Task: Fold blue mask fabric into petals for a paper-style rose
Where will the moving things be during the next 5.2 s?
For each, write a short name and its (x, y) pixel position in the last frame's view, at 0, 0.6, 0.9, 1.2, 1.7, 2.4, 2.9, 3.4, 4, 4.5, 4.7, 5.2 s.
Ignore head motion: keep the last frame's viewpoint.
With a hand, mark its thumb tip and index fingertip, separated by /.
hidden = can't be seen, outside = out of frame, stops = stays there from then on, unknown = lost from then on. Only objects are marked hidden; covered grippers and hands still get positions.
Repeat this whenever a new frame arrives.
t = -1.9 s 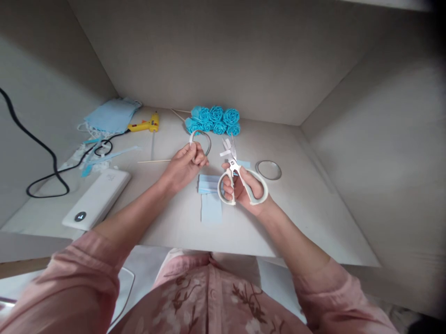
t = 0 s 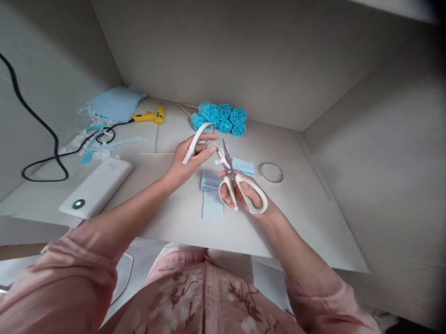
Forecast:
white-handled scissors: (231, 174) (234, 169) (234, 169) (234, 168) (229, 169) (243, 163) (252, 162) (238, 168) (229, 170) (227, 171) (234, 167) (238, 175)
white tape roll: (203, 137) (207, 141) (211, 151) (212, 154) (213, 157) (219, 158) (214, 148) (214, 153) (213, 157) (213, 159) (216, 158) (216, 148)
left hand: (218, 150)/(217, 141) (217, 149)/(212, 151) (223, 153)/(218, 152) (225, 155)/(216, 158) (228, 160)/(221, 165) (230, 165)/(224, 152) (218, 151)/(216, 141) (224, 154)/(215, 157) (227, 160)/(221, 164) (228, 163)/(221, 165) (228, 161)/(223, 159) (218, 152)/(222, 142)
right hand: (242, 182)/(220, 175) (239, 172)/(224, 167) (238, 176)/(223, 167) (235, 177)/(223, 167) (231, 180)/(220, 171) (245, 172)/(233, 161) (267, 163)/(236, 161) (248, 170)/(226, 167) (230, 180)/(221, 176) (225, 183)/(221, 182) (233, 179)/(223, 172) (259, 173)/(226, 181)

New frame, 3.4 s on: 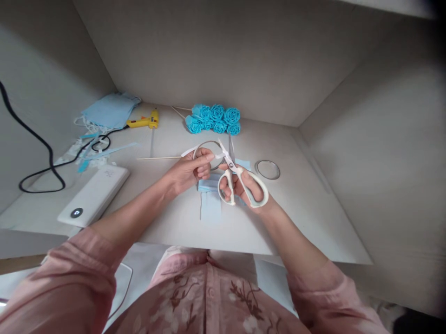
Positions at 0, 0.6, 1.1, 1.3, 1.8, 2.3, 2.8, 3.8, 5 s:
white-handled scissors: (233, 167) (224, 170) (222, 171) (228, 166) (232, 174) (232, 174) (234, 172) (226, 177) (228, 175)
white tape roll: (208, 154) (208, 158) (208, 160) (210, 159) (210, 149) (224, 159) (225, 157) (214, 153) (218, 156)
left hand: (217, 155)/(209, 158) (221, 160)/(216, 164) (222, 163)/(216, 165) (222, 161)/(218, 160) (211, 153)/(216, 142) (220, 169)/(217, 177) (219, 168)/(218, 176) (211, 153)/(213, 157) (211, 159)/(221, 165)
right hand: (242, 169)/(221, 167) (225, 180)/(217, 176) (219, 183)/(217, 182) (227, 179)/(219, 172) (252, 172)/(221, 181) (250, 171)/(219, 181) (247, 169)/(222, 182) (240, 183)/(210, 183) (238, 173)/(215, 183)

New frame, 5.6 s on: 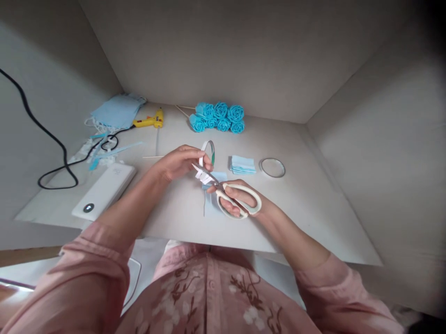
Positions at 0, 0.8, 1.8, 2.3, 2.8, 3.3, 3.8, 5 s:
white-handled scissors: (217, 185) (268, 162) (312, 205) (275, 182) (277, 198) (289, 179) (279, 182) (275, 182)
white tape roll: (208, 154) (207, 145) (274, 166) stops
left hand: (208, 152)/(209, 164) (211, 142)/(212, 152) (270, 176)/(262, 179) (260, 207)/(257, 196) (255, 223)/(258, 212) (234, 163)/(235, 161) (219, 154)/(219, 157) (220, 169)/(224, 174)
right hand: (223, 187)/(208, 192) (275, 170)/(241, 155) (303, 217)/(282, 198) (277, 196)/(261, 191) (283, 208)/(271, 196) (300, 189)/(292, 184) (292, 183)/(286, 181) (221, 191)/(221, 191)

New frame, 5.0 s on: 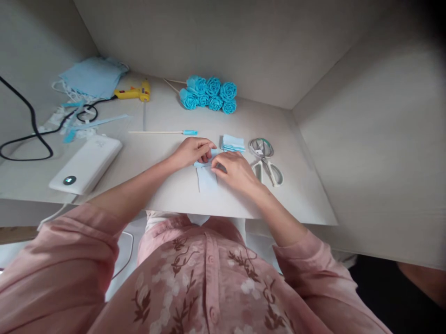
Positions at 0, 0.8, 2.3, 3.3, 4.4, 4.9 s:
blue and white mask fabric piece: (207, 178) (213, 158) (213, 127) (216, 134) (219, 128) (220, 127)
left hand: (212, 146)/(215, 151) (221, 150)/(219, 154) (212, 131)/(207, 136) (216, 144)/(215, 129) (217, 141)/(210, 150) (217, 138)/(212, 150)
right hand: (213, 168)/(212, 168) (219, 150)/(217, 148) (223, 141)/(223, 143) (217, 144)/(218, 128) (218, 142)/(218, 129) (215, 145)/(217, 130)

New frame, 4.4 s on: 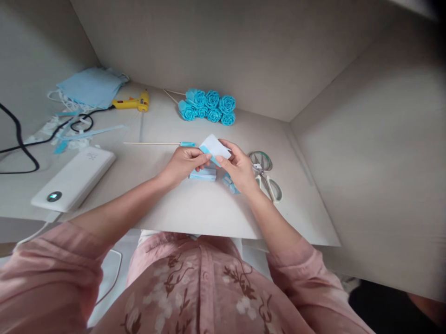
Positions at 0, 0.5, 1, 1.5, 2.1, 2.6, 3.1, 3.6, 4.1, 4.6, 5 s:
blue and white mask fabric piece: (215, 149) (215, 149) (210, 148) (212, 148) (213, 149) (210, 149) (213, 147) (213, 148) (217, 149) (218, 151) (217, 163)
right hand: (215, 157)/(216, 142) (213, 160)/(214, 144) (223, 163)/(214, 146) (214, 164)/(212, 166) (219, 157)/(219, 158) (211, 170)/(210, 149) (217, 159)/(216, 162) (219, 155)/(220, 157) (216, 157)/(219, 136) (216, 156)/(216, 147) (218, 155)/(220, 154)

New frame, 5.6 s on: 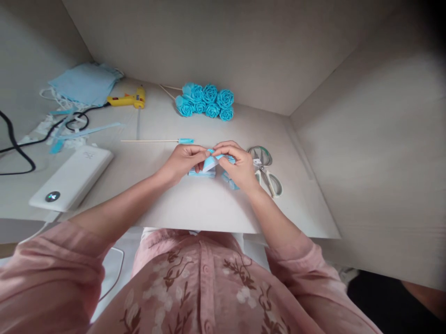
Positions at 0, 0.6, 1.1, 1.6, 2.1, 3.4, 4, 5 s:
blue and white mask fabric piece: (210, 161) (213, 155) (213, 160) (211, 160) (209, 158) (218, 160) (215, 154) (210, 147)
left hand: (215, 154)/(209, 161) (213, 152)/(210, 157) (215, 156)/(212, 159) (217, 153)/(212, 158) (212, 149)/(209, 154) (221, 162)/(209, 168) (217, 157)/(208, 164) (215, 151)/(203, 159)
right hand: (221, 158)/(212, 158) (215, 154)/(215, 138) (215, 154)/(217, 153) (220, 158)/(213, 158) (216, 150)/(214, 157) (213, 153)/(218, 159) (214, 154)/(215, 141) (213, 156)/(213, 156)

